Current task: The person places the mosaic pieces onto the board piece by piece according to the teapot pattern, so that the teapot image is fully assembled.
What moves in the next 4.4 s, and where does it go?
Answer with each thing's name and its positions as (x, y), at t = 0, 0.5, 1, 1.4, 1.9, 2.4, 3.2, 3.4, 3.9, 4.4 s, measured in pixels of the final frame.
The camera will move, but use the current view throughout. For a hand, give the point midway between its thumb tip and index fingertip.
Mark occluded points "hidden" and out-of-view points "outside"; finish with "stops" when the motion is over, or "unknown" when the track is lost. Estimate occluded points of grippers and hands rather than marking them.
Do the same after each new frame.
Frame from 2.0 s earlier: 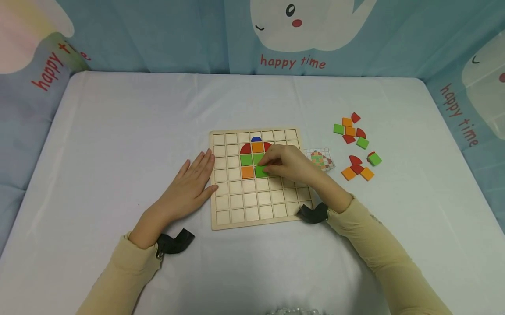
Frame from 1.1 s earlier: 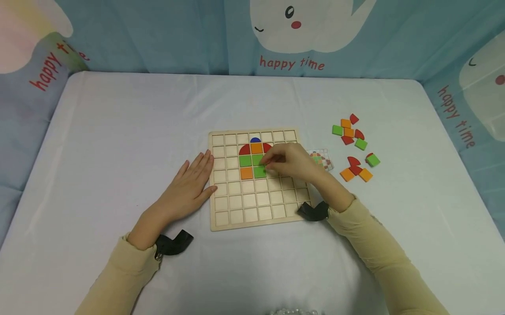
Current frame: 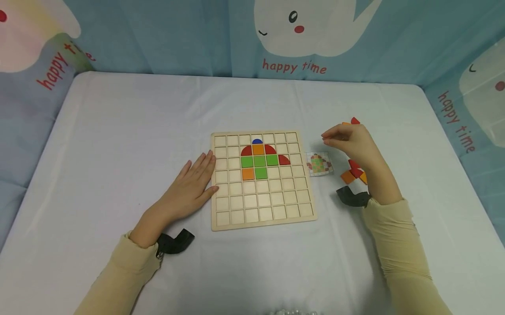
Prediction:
orange square tile: (365, 178) (365, 178) (365, 178) (365, 178) (365, 178) (365, 177) (358, 180) (353, 181) (355, 170) (334, 158)
right hand: (320, 139) (334, 137) (348, 134) (355, 143) (363, 172) (362, 178) (356, 183) (351, 184) (354, 172) (334, 159)

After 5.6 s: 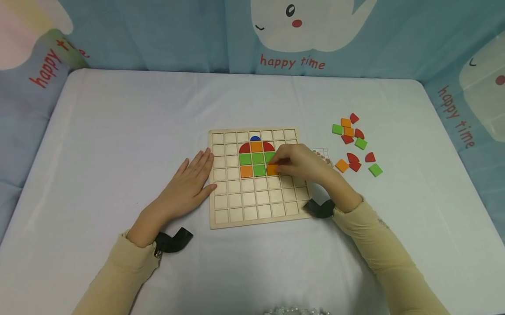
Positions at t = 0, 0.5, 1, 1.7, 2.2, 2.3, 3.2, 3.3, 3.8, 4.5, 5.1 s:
green square tile: (376, 170) (376, 170) (376, 170) (376, 170) (373, 170) (371, 170) (369, 168) (369, 168) (367, 164) (317, 157) (269, 176)
right hand: (268, 168) (295, 148) (336, 150) (358, 152) (370, 167) (368, 167) (366, 170) (366, 170) (365, 163) (318, 155) (266, 173)

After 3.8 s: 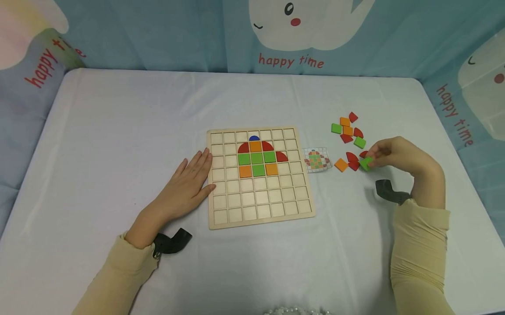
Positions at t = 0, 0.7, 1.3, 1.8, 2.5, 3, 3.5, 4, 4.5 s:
green square tile: (366, 163) (316, 157) (268, 176) (248, 185) stops
right hand: (365, 162) (317, 155) (266, 173) (242, 182) (245, 179) (281, 154) (326, 151) (339, 159) (336, 165)

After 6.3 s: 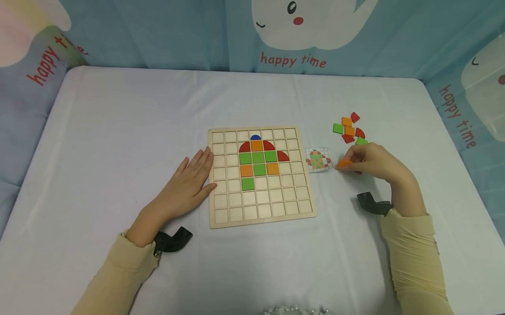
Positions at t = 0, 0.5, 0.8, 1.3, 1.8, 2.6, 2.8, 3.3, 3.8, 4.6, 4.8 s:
orange square tile: (343, 164) (337, 157) (323, 160) (279, 172) (265, 181) (263, 183) stops
right hand: (342, 167) (337, 158) (323, 160) (279, 172) (263, 181) (262, 182) (262, 182) (262, 181) (269, 172) (349, 131) (357, 132)

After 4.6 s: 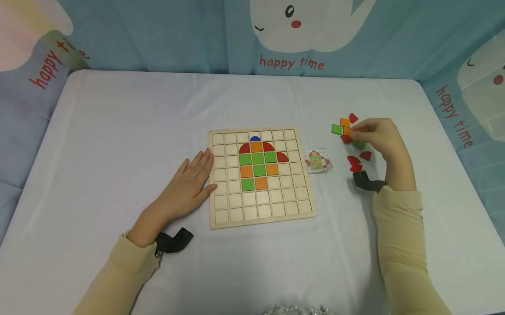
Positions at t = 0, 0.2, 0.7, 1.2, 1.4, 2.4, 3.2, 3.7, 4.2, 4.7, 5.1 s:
green square tile: (360, 144) (360, 144) (359, 143) (360, 144) (359, 143) (347, 133) (312, 145) (289, 163) (277, 182) stops
right hand: (348, 132) (355, 132) (361, 139) (359, 142) (359, 142) (349, 132) (314, 145) (288, 162) (274, 178) (272, 179) (275, 176)

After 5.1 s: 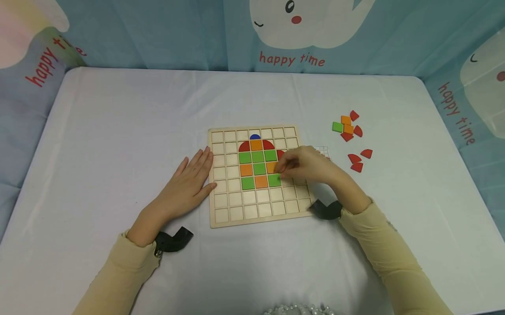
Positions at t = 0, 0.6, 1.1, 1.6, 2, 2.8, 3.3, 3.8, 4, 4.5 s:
red quarter-circle tile: (367, 153) hidden hidden (366, 153) (366, 153) (368, 153) (367, 153) (362, 151) (359, 150) (335, 148)
right hand: (275, 175) (310, 147) (344, 146) (364, 147) (363, 151) (364, 154) (364, 152) (361, 148) (358, 148) (335, 146)

